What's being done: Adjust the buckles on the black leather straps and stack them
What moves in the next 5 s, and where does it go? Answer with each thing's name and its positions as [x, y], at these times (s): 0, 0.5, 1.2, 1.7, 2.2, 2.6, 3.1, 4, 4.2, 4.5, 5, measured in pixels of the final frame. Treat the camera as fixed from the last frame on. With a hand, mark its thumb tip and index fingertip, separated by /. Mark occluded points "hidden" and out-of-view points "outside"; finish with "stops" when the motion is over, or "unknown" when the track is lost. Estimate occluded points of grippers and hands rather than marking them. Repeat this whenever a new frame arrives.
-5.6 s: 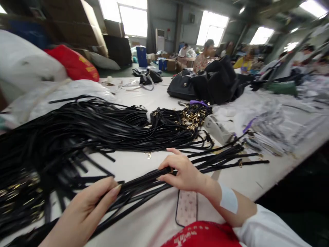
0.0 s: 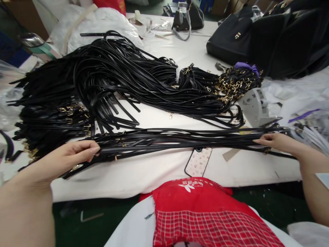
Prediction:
black leather strap with gold buckle: [164, 145] [180, 139] hidden hidden hidden hidden hidden hidden hidden hidden hidden
long black leather strap: hidden hidden hidden [171, 143] [177, 140] [183, 139] [186, 136] [199, 139] [211, 139] [220, 141] [215, 137]
short black strap with gold buckle: hidden hidden hidden hidden [60, 129] [76, 134] [87, 132] [140, 142] [149, 141] [153, 144] [151, 148]
left hand: [99, 147]/[96, 156] [125, 144]/[120, 149] [150, 146]/[147, 148] [82, 127]/[85, 127] [73, 127]/[74, 126] [98, 124]/[96, 126] [108, 121]/[111, 129] [158, 131]/[161, 129] [167, 133]/[170, 129] [180, 136]/[181, 135] [174, 136]/[180, 135]

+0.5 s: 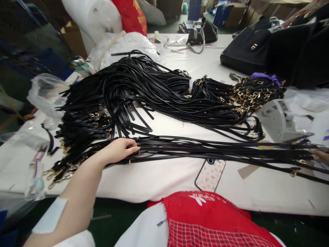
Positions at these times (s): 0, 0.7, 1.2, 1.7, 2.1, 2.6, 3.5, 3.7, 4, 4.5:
long black leather strap: hidden hidden [181, 151] [188, 150] [193, 148] [197, 146] [210, 150] [223, 152] [234, 155] [229, 150]
short black strap with gold buckle: hidden hidden hidden [88, 131] [99, 137] [108, 135] [152, 148] [160, 148] [164, 151] [161, 154]
left hand: [138, 149]/[134, 154] [161, 153]/[158, 155] [103, 131]/[106, 131] [97, 130]/[98, 129] [117, 129]/[116, 131] [126, 127]/[128, 134] [169, 139]/[172, 137] [178, 141]/[181, 137] [191, 146]/[192, 145] [184, 145]/[190, 144]

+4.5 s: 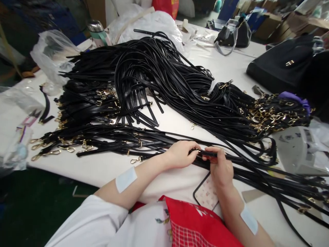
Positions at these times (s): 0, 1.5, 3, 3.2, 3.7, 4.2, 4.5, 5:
long black leather strap: [252, 173] [254, 179] [266, 193] [270, 192] [268, 187] [261, 189] [261, 186] [264, 190]
short black strap with gold buckle: [167, 155] [169, 156] [171, 164] [173, 165] [174, 162] [173, 164] [176, 163] [176, 165]
left hand: [196, 152]/[202, 152] [199, 155]/[202, 150] [203, 164]/[202, 160] [203, 163]/[202, 157] [205, 161]/[203, 156] [205, 163]/[204, 156] [206, 165]/[206, 158] [207, 171]/[206, 163]
right hand: [221, 149]/[208, 150] [214, 154]/[211, 152] [214, 169]/[209, 157] [238, 174]/[218, 151] [218, 155]/[214, 161] [215, 156]/[209, 160] [217, 157]/[210, 161] [212, 160]/[208, 167]

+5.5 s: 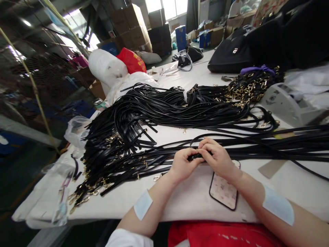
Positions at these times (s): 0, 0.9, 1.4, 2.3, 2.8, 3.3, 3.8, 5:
long black leather strap: [257, 151] [256, 150] [258, 149] [247, 152] [247, 157] [250, 159] [245, 156] [236, 163]
short black strap with gold buckle: [177, 166] [177, 162] [179, 161] [173, 164] [172, 166] [173, 165] [159, 169] [158, 179]
left hand: [202, 158]/[202, 154] [198, 155]/[194, 152] [198, 154]/[194, 151] [193, 153]/[194, 151] [198, 154]/[193, 161] [198, 159]/[199, 167] [171, 164]/[169, 177] [179, 175]/[179, 180]
right hand: [201, 148]/[202, 156] [201, 148]/[202, 153] [201, 148]/[202, 153] [196, 158]/[194, 151] [195, 159]/[196, 159] [197, 161]/[195, 162] [195, 166]/[195, 163] [199, 168]/[197, 167]

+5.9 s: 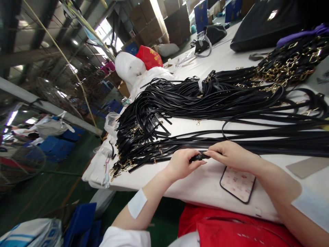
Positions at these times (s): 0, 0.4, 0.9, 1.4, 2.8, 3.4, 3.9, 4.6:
long black leather strap: [254, 154] [260, 154] [264, 154] [262, 152] [252, 155] [242, 156] [228, 140] [240, 139]
short black strap with gold buckle: [180, 162] [183, 162] [185, 162] [186, 161] [183, 161] [172, 160] [138, 149] [148, 151]
left hand: [206, 163]/[203, 158] [209, 161]/[212, 160] [210, 157]/[211, 150] [211, 158]/[209, 155] [209, 163]/[206, 156] [193, 159]/[186, 159] [148, 145]/[146, 143] [206, 121]/[205, 122]
right hand: [206, 153]/[212, 162] [206, 153]/[215, 162] [204, 150]/[209, 160] [205, 149]/[210, 160] [206, 156]/[213, 165] [201, 159]/[217, 164] [214, 140]/[220, 138] [216, 134]/[215, 135]

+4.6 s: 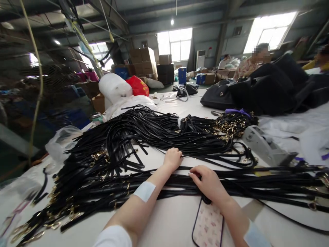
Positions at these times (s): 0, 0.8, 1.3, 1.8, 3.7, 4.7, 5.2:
long black leather strap: [211, 180] [202, 193] [190, 202] [207, 178] hidden hidden hidden
short black strap with gold buckle: [113, 192] [55, 215] [48, 229] [109, 191] hidden hidden hidden
long black leather strap: hidden hidden hidden hidden [189, 181] [213, 185] [228, 193]
short black strap with gold buckle: hidden hidden hidden hidden [105, 171] [138, 184] [148, 201]
right hand: [192, 173]/[191, 173] [189, 193]/[189, 195] [260, 204]/[279, 214] [316, 163]/outside [180, 175]/[182, 182] [176, 172]/[176, 180] [174, 190]/[169, 177]

